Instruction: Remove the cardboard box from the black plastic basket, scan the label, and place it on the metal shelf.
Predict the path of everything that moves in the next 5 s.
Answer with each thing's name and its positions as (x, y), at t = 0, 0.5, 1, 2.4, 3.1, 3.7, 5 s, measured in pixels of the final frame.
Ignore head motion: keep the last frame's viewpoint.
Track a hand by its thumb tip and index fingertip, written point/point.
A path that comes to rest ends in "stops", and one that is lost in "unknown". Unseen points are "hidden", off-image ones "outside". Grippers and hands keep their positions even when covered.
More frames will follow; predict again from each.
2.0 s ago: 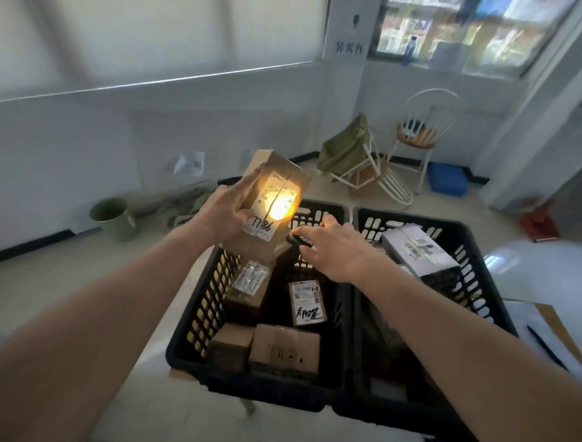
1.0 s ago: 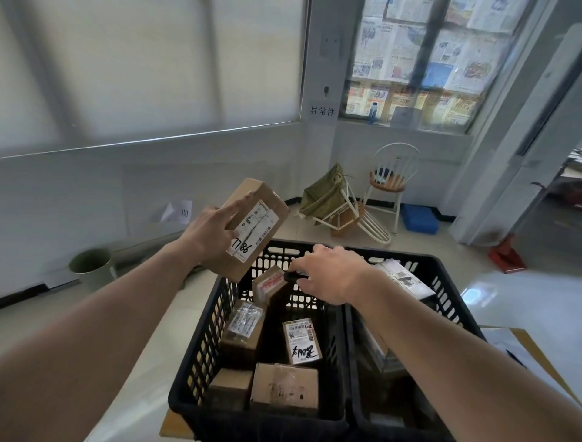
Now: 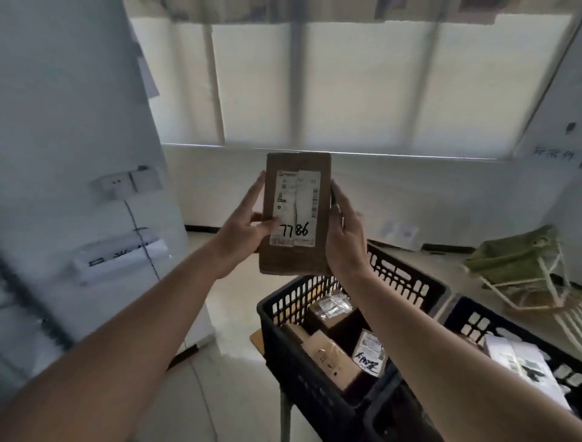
cardboard box marked 7786: (296, 213) (21, 267) hidden hidden hidden hidden hidden
small black handheld barcode scanner: (333, 197) (98, 216) hidden hidden hidden hidden hidden
left hand: (278, 221)/(266, 169) outside unknown
right hand: (336, 205)/(331, 182) (90, 230)/(95, 191) unknown

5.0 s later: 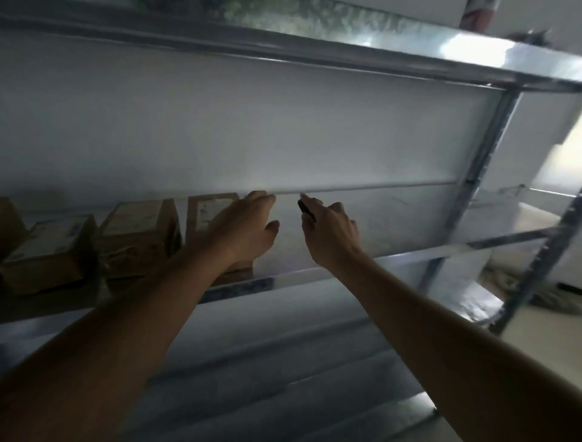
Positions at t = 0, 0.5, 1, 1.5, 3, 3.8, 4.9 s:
small black handheld barcode scanner: (306, 210) (499, 261) outside outside outside outside outside
left hand: (277, 220)/(270, 193) (475, 268)/(461, 228) outside outside outside outside outside
right hand: (305, 211)/(303, 192) (501, 263)/(491, 234) outside outside outside outside outside

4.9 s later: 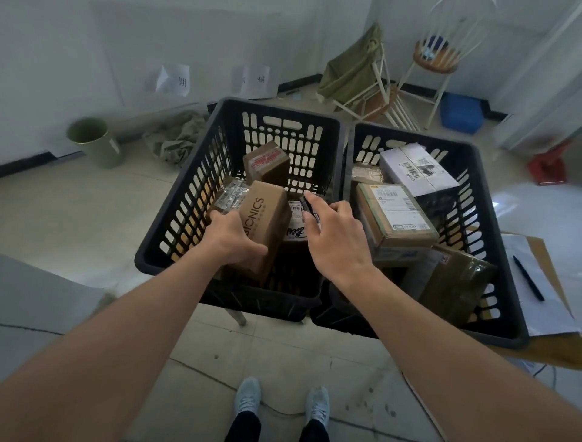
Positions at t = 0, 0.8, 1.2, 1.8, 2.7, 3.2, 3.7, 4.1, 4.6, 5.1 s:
SIBIONICS cardboard box marked 134: (262, 226) (282, 249) (279, 247) (266, 239) (267, 196) (269, 200) (280, 176) (270, 140) (253, 111) (227, 126)
small black handheld barcode scanner: (309, 208) (326, 200) (326, 201) (315, 195) (309, 194) (311, 198) (320, 212) (302, 214) (293, 214) (324, 62)
left hand: (266, 251)/(241, 222) (265, 254)/(271, 210) (273, 243)/(270, 224) (260, 223)/(265, 210) (249, 188)/(229, 141) (255, 168)/(234, 163) (252, 155)/(258, 125) (233, 130)/(245, 95) (212, 104)/(225, 61) (150, 30)/(187, 34)
right hand: (307, 211)/(310, 186) (322, 204)/(327, 179) (324, 205)/(328, 182) (313, 202)/(317, 178) (307, 200)/(313, 175) (309, 201)/(313, 176) (317, 214)/(312, 193) (301, 216)/(291, 194) (291, 215)/(277, 195) (322, 68)/(327, 38)

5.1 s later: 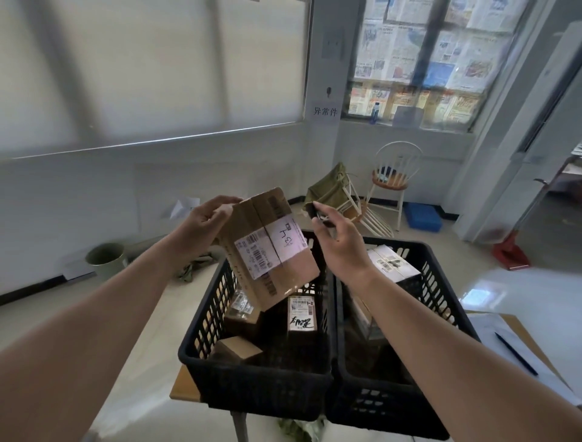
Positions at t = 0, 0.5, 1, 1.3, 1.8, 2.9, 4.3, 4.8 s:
SIBIONICS cardboard box marked 134: (268, 248) (248, 232) (261, 229) (242, 288) hidden hidden hidden hidden
small black handheld barcode scanner: (315, 212) (284, 198) (283, 190) (244, 206) hidden hidden hidden hidden
left hand: (233, 208)/(246, 206) (202, 187)/(211, 194) (204, 216)/(188, 197) (138, 265)/(89, 213) unknown
right hand: (314, 216)/(314, 201) (284, 207)/(283, 191) (282, 200)/(279, 183) (246, 219)/(241, 193) unknown

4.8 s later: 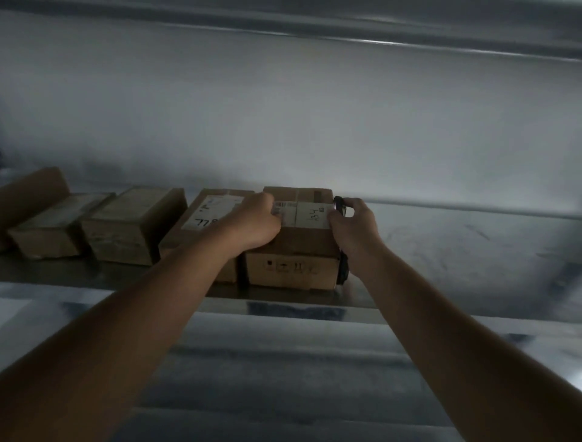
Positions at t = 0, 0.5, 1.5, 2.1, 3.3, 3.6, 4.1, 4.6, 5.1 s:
SIBIONICS cardboard box marked 134: (295, 239) (292, 242) (294, 263) hidden hidden hidden hidden hidden hidden
small black handheld barcode scanner: (340, 207) (339, 202) outside hidden hidden hidden outside outside outside
left hand: (280, 214)/(281, 217) (279, 218)/(277, 220) outside unknown
right hand: (334, 207)/(338, 198) (333, 200)/(337, 194) outside unknown

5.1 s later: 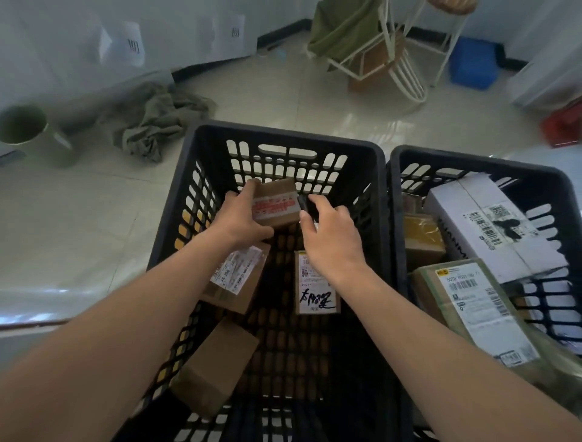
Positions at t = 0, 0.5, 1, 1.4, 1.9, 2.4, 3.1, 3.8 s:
small cardboard box with red-printed tape: (276, 203) (273, 221) (275, 226) (275, 218) (266, 197) (242, 173) (219, 145) hidden
small black handheld barcode scanner: (307, 206) (309, 205) (313, 212) (309, 228) (308, 260) (312, 294) (300, 250) hidden
left hand: (270, 232)/(261, 181) (267, 206)/(274, 193) (279, 206)/(263, 204) (268, 214)/(270, 183) (240, 219)/(272, 167) (207, 204)/(250, 137) (171, 188)/(195, 65) unknown
right hand: (303, 209)/(310, 191) (304, 208)/(311, 190) (310, 212)/(313, 196) (304, 229)/(302, 210) (307, 269)/(291, 235) (314, 310)/(294, 263) (295, 260)/(281, 212) unknown

